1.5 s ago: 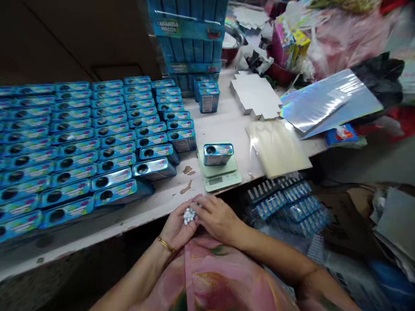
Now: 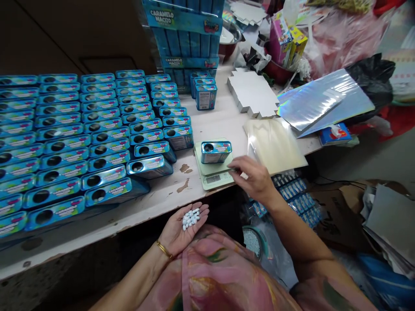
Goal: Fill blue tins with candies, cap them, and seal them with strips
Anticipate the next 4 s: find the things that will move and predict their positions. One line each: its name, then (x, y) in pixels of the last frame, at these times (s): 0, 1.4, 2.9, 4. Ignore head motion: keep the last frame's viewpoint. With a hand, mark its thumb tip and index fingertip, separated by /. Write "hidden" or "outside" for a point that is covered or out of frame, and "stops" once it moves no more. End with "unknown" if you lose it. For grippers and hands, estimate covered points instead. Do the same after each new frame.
blue candy tin: (206, 97) (206, 97) (203, 98) (216, 149)
handful of pale blue candies: (191, 219) (191, 220) (161, 214) (190, 225)
left hand: (193, 208)/(200, 204) (193, 209)/(200, 204) (163, 203)/(170, 196) (194, 211)/(196, 211)
right hand: (233, 173)/(227, 169) (205, 233)/(202, 230) (206, 100)/(204, 102) (198, 226)/(198, 223)

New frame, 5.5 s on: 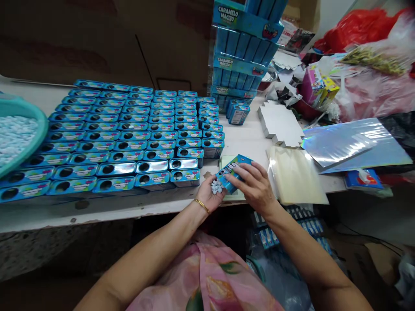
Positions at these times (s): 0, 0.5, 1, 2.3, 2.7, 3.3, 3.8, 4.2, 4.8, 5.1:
blue candy tin: (234, 173) (242, 168) (243, 166) (243, 157) (224, 125) stops
blue candy tin: (239, 113) (239, 113) (239, 113) (239, 113) (239, 113) (253, 126) (244, 164) stops
handful of pale blue candies: hidden (216, 184) (199, 220) (198, 220) (196, 211) (199, 217) (202, 223) (205, 228) (209, 225) (212, 215)
right hand: (238, 185)/(225, 178) (248, 171)/(248, 160) (242, 212)/(237, 204) (250, 159)/(247, 144) (232, 124)/(229, 114) (259, 126)/(255, 125) (238, 186)/(233, 176) (216, 231)/(212, 225) (216, 230)/(214, 227) (226, 214)/(221, 212)

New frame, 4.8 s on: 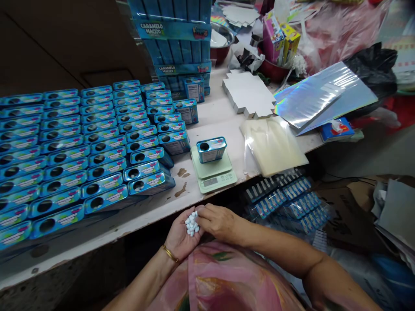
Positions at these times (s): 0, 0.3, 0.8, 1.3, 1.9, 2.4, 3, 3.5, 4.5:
handful of pale blue candies: (192, 224) (192, 213) (189, 194) (176, 219) (174, 223) (186, 215) (170, 207) (170, 207) (169, 211)
left hand: (196, 210)/(197, 208) (196, 200)/(197, 198) (191, 183)/(196, 179) (177, 208)/(182, 201) (174, 214)/(179, 205) (187, 203)/(190, 200) (173, 197)/(174, 198) stops
right hand: (200, 227)/(198, 224) (202, 210)/(198, 208) (204, 145)/(198, 143) (225, 161)/(224, 160) (223, 161)/(222, 161) (222, 176)/(217, 167) (235, 157)/(231, 158) (234, 158)/(231, 159) (238, 161)/(234, 160)

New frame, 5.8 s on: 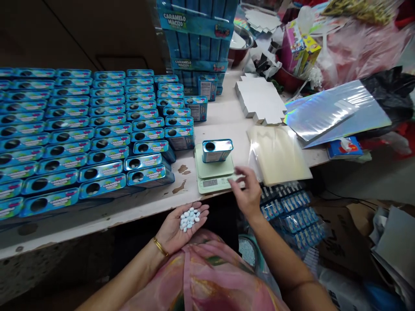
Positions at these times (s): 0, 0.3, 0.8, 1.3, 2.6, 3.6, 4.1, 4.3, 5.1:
blue candy tin: (217, 150) (217, 151) (211, 167) (213, 167) (218, 155) (218, 155) (216, 155) (217, 154) (209, 172)
handful of pale blue candies: (189, 219) (183, 200) (186, 187) (188, 188) (185, 216) (183, 214) (179, 212) (179, 208) (186, 190)
left hand: (193, 208)/(199, 205) (184, 188)/(190, 184) (187, 173)/(189, 169) (189, 174)/(191, 170) (186, 204)/(192, 199) (184, 204)/(190, 198) (181, 200)/(186, 194) (181, 194)/(186, 189) (186, 176)/(189, 174)
right hand: (229, 183)/(232, 168) (224, 157)/(225, 141) (224, 170)/(208, 160) (225, 171)/(210, 162) (245, 163)/(240, 161) (246, 162)/(246, 155) (228, 165)/(230, 146) (220, 161)/(223, 141) (220, 178)/(202, 166)

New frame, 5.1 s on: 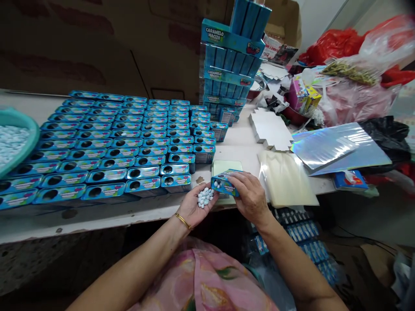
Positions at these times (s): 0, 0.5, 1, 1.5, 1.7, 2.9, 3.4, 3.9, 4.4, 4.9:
blue candy tin: (227, 183) (234, 172) (233, 174) (233, 174) (233, 174) (205, 162) stops
blue candy tin: (227, 117) (227, 117) (227, 117) (227, 117) (227, 117) (227, 117) (224, 117) (247, 129) (246, 166) (246, 166)
handful of pale blue candies: (206, 197) (201, 202) (189, 211) (181, 222) (179, 223) (176, 223) (173, 223) (170, 223) (186, 225) (207, 226)
left hand: (207, 185)/(209, 183) (203, 191)/(208, 187) (192, 201)/(195, 199) (185, 210)/(187, 210) (182, 211)/(185, 210) (181, 209)/(182, 210) unknown
right hand: (236, 190)/(225, 177) (237, 177)/(240, 164) (254, 199)/(252, 195) (201, 216)/(198, 206) (198, 199)/(200, 191) (210, 159)/(207, 150) (229, 118)/(226, 111) (252, 131)/(250, 125) (274, 171)/(271, 164) (218, 229)/(213, 220)

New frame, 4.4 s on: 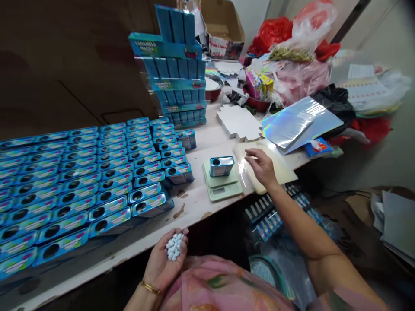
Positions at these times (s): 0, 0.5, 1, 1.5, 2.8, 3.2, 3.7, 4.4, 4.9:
handful of pale blue candies: (174, 246) (197, 238) (201, 231) (196, 228) (182, 237) (185, 234) (198, 206) (192, 220) (192, 224)
left hand: (178, 233)/(179, 231) (202, 220)/(208, 213) (205, 219)/(207, 215) (198, 218)/(202, 214) (185, 222)/(187, 216) (192, 219)/(197, 214) (197, 196)/(201, 193) (192, 212)/(196, 207) (191, 215)/(195, 210)
right hand: (244, 163)/(241, 157) (207, 237)/(201, 231) (213, 228)/(207, 226) (219, 163)/(212, 163) (187, 231)/(186, 230) (193, 234)/(190, 233) (217, 170)/(208, 169) (247, 168)/(240, 165) (234, 163)/(224, 159)

